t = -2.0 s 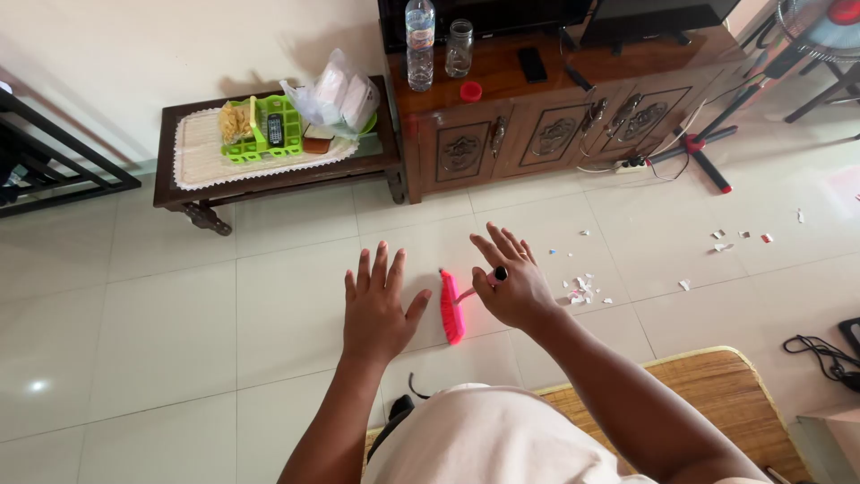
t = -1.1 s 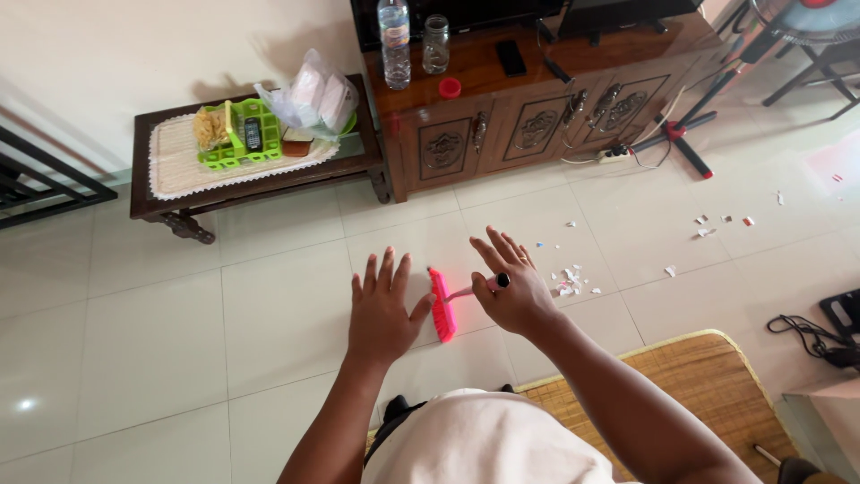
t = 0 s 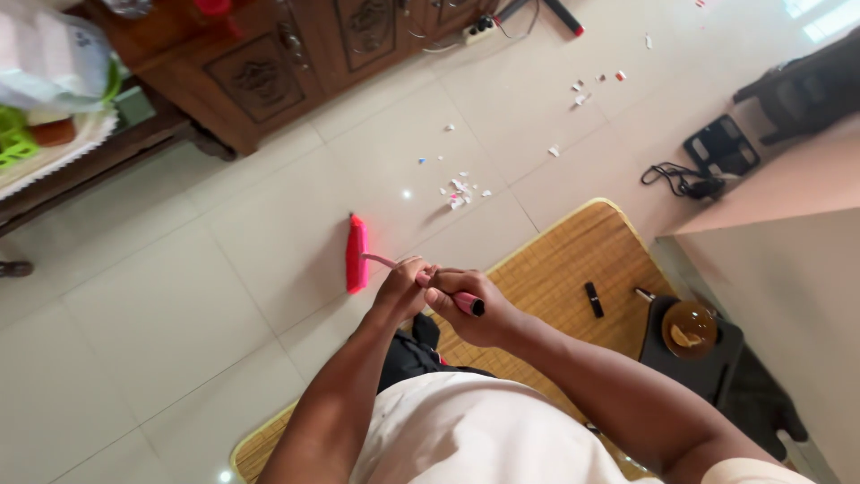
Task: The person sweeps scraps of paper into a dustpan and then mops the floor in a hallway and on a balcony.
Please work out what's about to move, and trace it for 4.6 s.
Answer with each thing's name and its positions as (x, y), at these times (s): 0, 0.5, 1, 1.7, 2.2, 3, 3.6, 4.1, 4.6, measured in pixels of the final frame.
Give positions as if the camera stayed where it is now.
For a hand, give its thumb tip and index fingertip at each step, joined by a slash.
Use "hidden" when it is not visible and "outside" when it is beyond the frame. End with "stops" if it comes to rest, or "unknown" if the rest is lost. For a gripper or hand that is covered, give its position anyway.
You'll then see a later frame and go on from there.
pink broom: (390, 263) (456, 203) (425, 157) (530, 74) (607, 81) (650, 92) (556, 91) (611, 50) (684, 57)
pile of paper scraps: (461, 192) (461, 192) (461, 192) (502, 102) (570, 105) (626, 81) (538, 151) stops
left hand: (439, 272)/(426, 278) (503, 215)/(490, 226) (484, 186)/(461, 204) (556, 117)/(544, 128) (631, 121)/(609, 135) (653, 130)/(634, 146) (568, 119)/(557, 137) (619, 95)/(612, 104) (698, 107)/(684, 108)
right hand: (426, 294)/(432, 300) (482, 234)/(507, 242) (516, 164)/(538, 167) (587, 86)/(595, 92) (767, 68)/(760, 73) (762, 104)/(765, 104) (670, 66)/(666, 74) (697, 38)/(698, 44) outside/(857, 35)

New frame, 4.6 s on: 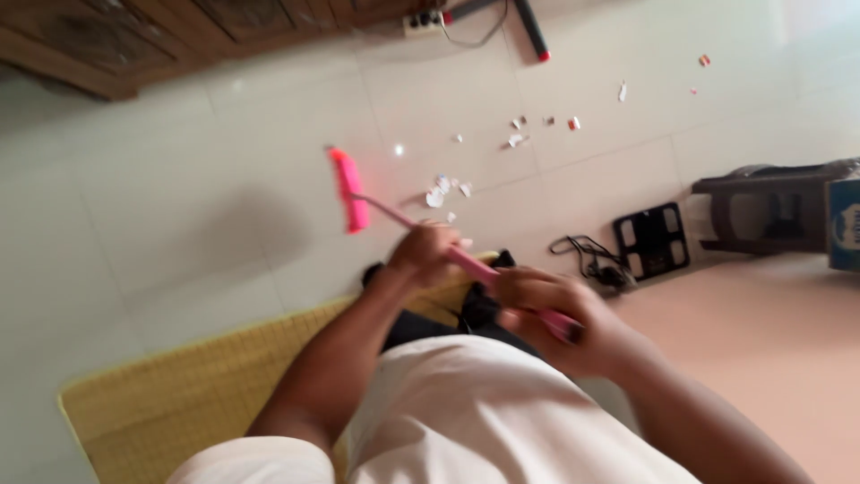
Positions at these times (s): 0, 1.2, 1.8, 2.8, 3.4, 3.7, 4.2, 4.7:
pink broom: (403, 222) (646, 173) (599, 101) (657, 133) (821, 62) outside (768, 30) outside
pile of paper scraps: (442, 192) (442, 192) (442, 192) (442, 192) (682, 63) (736, 25) (736, 25) outside
left hand: (466, 260)/(454, 254) (658, 214)/(623, 220) (604, 149)/(585, 159) (657, 159)/(636, 172) (799, 114)/(775, 127) outside/(859, 100) (723, 100)/(715, 107) outside
right hand: (499, 321)/(503, 314) (811, 285)/(842, 279) (713, 141)/(724, 146) (849, 121)/(848, 124) outside outside outside outside

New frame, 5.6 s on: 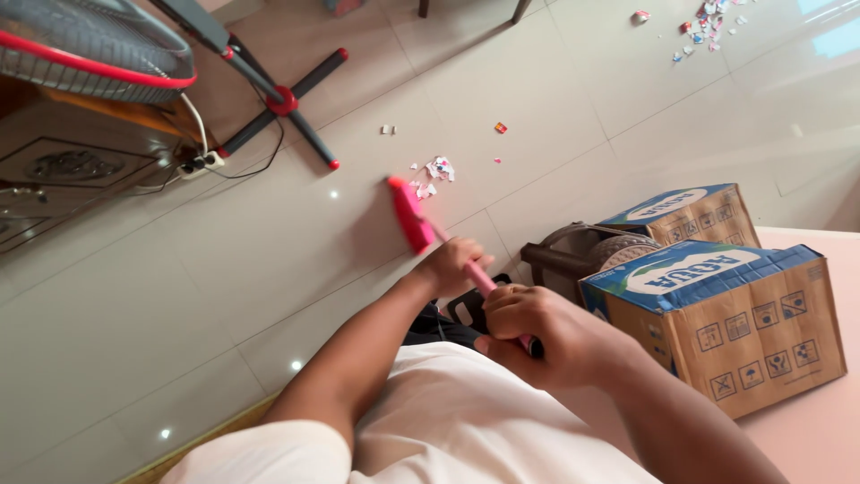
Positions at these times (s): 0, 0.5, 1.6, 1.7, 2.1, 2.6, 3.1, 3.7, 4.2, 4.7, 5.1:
pink broom: (441, 237) (484, 182) (579, 23) (580, 30) (554, 114) (726, 39) outside outside outside outside outside
pile of paper scraps: (434, 175) (434, 175) (434, 175) (434, 175) (434, 175) (656, 26) (608, 44) (608, 44) (608, 44) (608, 44) outside
left hand: (487, 263)/(475, 268) (542, 224)/(512, 228) (616, 107)/(584, 118) (621, 112)/(586, 122) (565, 156)/(550, 166) (705, 106)/(706, 108) (840, 20)/(784, 33) (705, 23)/(697, 18) outside (816, 63)/(792, 71) outside
right hand: (480, 348)/(524, 346) (602, 313)/(662, 324) (710, 68)/(773, 64) (777, 58)/(831, 60) (709, 97)/(733, 90) outside outside outside outside outside outside

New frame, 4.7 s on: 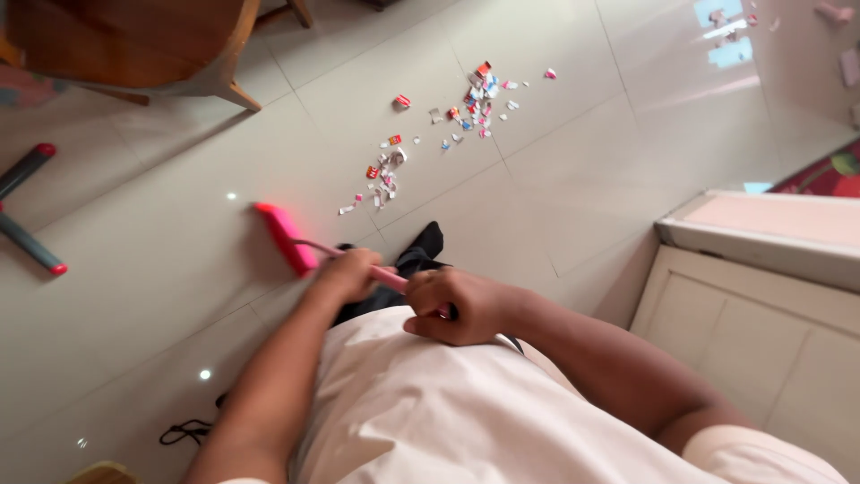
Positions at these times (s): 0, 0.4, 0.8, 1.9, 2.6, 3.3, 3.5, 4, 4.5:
pink broom: (333, 253) (466, 203) (525, 171) (598, 13) (654, 93) (789, 69) (852, 23) outside outside
pile of paper scraps: (384, 175) (419, 148) (488, 100) (564, 9) outside (692, 22) (698, 2) outside outside
left hand: (390, 273)/(373, 277) (504, 227)/(486, 232) (567, 219)/(532, 220) (603, 89)/(576, 96) (643, 146)/(616, 151) (748, 122)/(729, 126) (817, 84)/(782, 93) (743, 21)/(709, 35) outside
right hand: (411, 328)/(448, 316) (535, 312)/(580, 310) (629, 358)/(695, 351) (657, 86)/(713, 83) (841, 156)/outside outside outside outside outside

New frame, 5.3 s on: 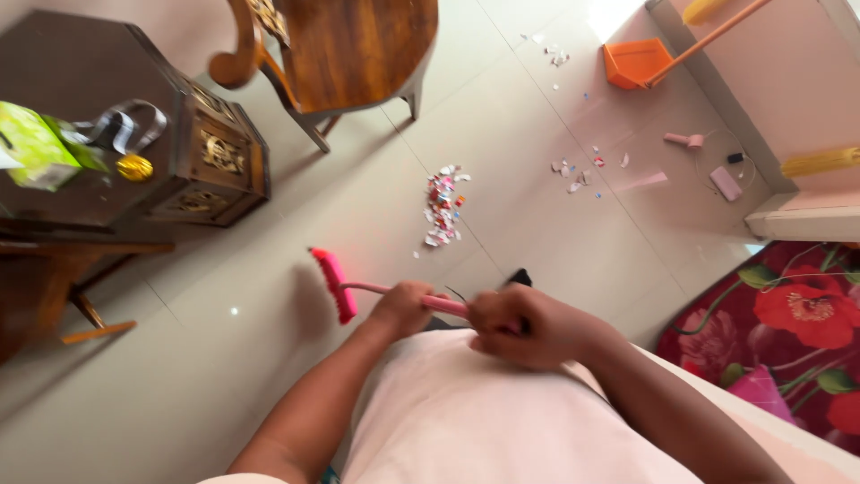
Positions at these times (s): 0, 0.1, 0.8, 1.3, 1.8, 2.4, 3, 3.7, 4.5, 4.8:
pink broom: (380, 289) (398, 294) (595, 197) (566, 236) (622, 189) (527, 124) (590, 49) (606, 2) outside outside
pile of paper scraps: (443, 204) (443, 204) (580, 147) (672, 131) (648, 122) (655, 23) outside (526, 154) stops
left hand: (443, 297)/(429, 304) (448, 298)/(436, 304) (611, 225)/(594, 233) (588, 249)/(564, 264) (625, 219)/(611, 224) (554, 167)/(526, 182) (608, 118)/(581, 122) (596, 79)/(580, 78) (659, 27)/(653, 6) (628, 42)/(622, 29)
right hand: (476, 346)/(507, 340) (489, 334)/(519, 328) (702, 296)/(750, 287) (716, 317)/(745, 298) (718, 262)/(776, 255) (637, 168)/(683, 159) (632, 80)/(689, 72) (675, 12)/(701, 30) outside outside

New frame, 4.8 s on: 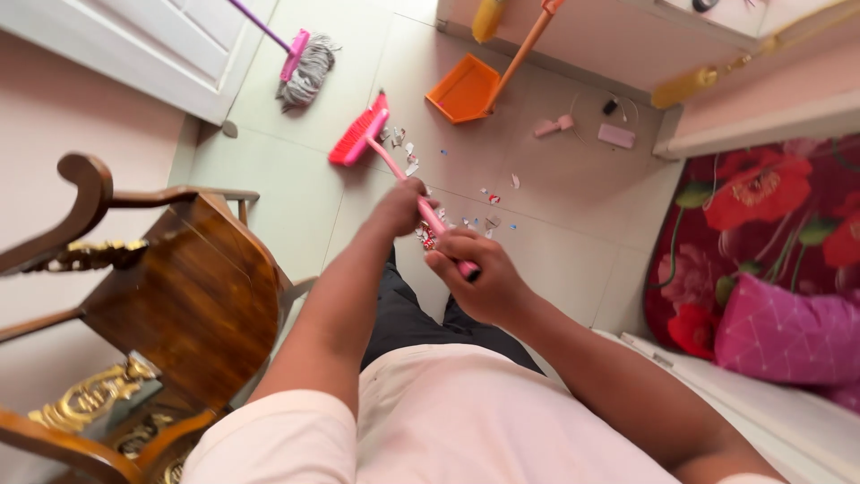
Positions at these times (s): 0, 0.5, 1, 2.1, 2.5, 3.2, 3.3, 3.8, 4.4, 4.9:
pink broom: (400, 176) (471, 222) (567, 228) (522, 282) (524, 263) (544, 264) (544, 266) (540, 286) (561, 323) (546, 332)
orange long-handled dustpan: (492, 89) (492, 89) (492, 89) (492, 89) (483, 94) (446, 114) (438, 120) (427, 112) (349, 180) (348, 196)
left hand: (433, 207)/(421, 196) (495, 282)/(495, 273) (555, 274)/(565, 260) (506, 184)/(504, 158) (554, 12)/outside (439, 81)/(440, 66) (426, 72)/(431, 54) (407, 72)/(415, 42) (327, 130)/(329, 110) (325, 194)/(328, 186)
right hand: (432, 258)/(439, 265) (498, 335)/(509, 361) (583, 299)/(574, 310) (516, 289)/(516, 292) (512, 277)/(513, 279) (541, 273)/(531, 273) (543, 275)/(532, 273) (534, 303)/(529, 304) (552, 357)/(561, 338) (532, 381)/(550, 365)

